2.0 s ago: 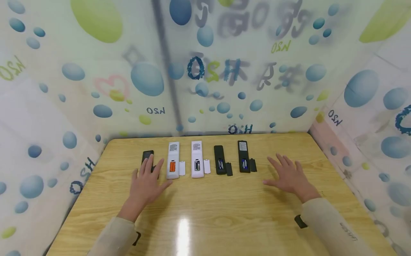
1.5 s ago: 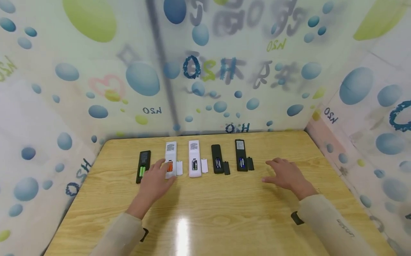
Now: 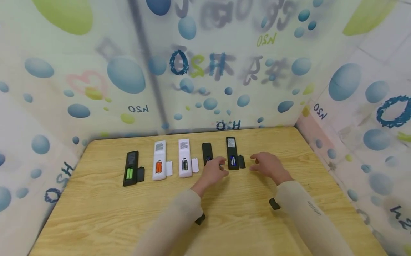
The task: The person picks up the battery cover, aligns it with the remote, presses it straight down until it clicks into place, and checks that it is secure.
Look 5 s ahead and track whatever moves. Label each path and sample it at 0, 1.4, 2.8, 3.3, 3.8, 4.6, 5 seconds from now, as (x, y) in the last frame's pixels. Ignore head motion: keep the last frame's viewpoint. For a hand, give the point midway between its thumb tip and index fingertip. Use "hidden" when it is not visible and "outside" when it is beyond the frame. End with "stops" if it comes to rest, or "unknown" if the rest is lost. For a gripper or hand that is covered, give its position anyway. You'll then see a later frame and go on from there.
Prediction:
black remote with white label: (232, 153) (233, 151) (239, 152) (239, 152) (230, 150) (205, 160) (203, 164)
black battery cover: (241, 162) (244, 162) (251, 164) (254, 165) (248, 170) (227, 177) (226, 180)
left hand: (224, 165) (230, 160) (234, 156) (232, 157) (224, 157) (201, 169) (199, 174)
right hand: (248, 163) (241, 159) (251, 160) (253, 161) (247, 164) (225, 172) (222, 174)

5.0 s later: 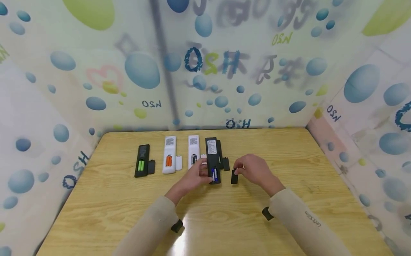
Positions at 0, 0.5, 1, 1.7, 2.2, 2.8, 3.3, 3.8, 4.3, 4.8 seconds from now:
black remote with white label: (213, 160) (213, 165) (214, 166) stops
black battery cover: (234, 176) (235, 179) (235, 179) (234, 180) (228, 179) (220, 181) stops
right hand: (231, 171) (231, 174) (232, 174) (231, 175) (225, 174) (215, 172) (213, 172) (213, 175) stops

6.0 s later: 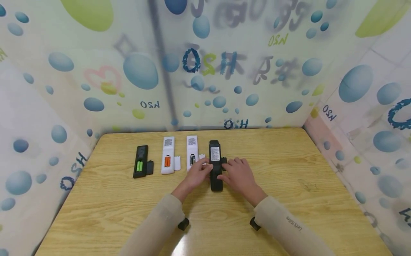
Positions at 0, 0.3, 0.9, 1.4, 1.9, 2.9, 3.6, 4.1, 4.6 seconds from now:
black remote with white label: (216, 167) (216, 167) (216, 167) (216, 168) (216, 168) (216, 167) (220, 165) (233, 162) (246, 162)
left hand: (209, 165) (209, 166) (210, 166) (210, 166) (210, 166) (210, 166) (214, 161) (226, 159) (240, 158)
right hand: (217, 172) (217, 173) (216, 173) (216, 173) (217, 173) (216, 174) (224, 169) (246, 164) (260, 162)

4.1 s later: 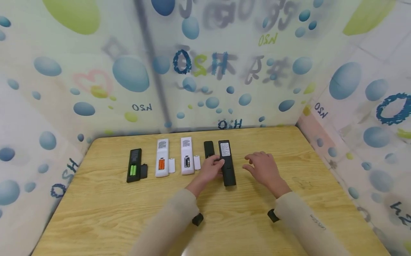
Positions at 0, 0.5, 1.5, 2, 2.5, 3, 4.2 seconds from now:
black remote with white label: (227, 163) (240, 162) (245, 167) stops
left hand: (221, 160) (234, 158) (240, 163) (237, 164) (231, 163) (208, 157) (203, 147)
right hand: (241, 164) (255, 162) (255, 165) (254, 165) (246, 166) (231, 166) (217, 163)

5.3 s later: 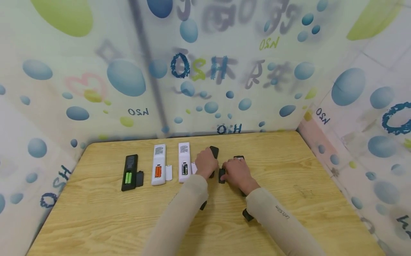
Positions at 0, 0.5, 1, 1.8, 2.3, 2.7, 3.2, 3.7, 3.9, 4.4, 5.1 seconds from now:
plain black remote: (213, 161) (213, 163) (212, 162) (206, 167) (206, 173) stops
black battery cover: (222, 175) (223, 178) (225, 178) (226, 179) (223, 182) (221, 185) (213, 186) (208, 186) stops
left hand: (209, 158) (209, 157) (208, 153) (201, 159) (200, 165) stops
right hand: (219, 175) (219, 174) (221, 172) (222, 174) (220, 177) (218, 180) (209, 181) (203, 179) stops

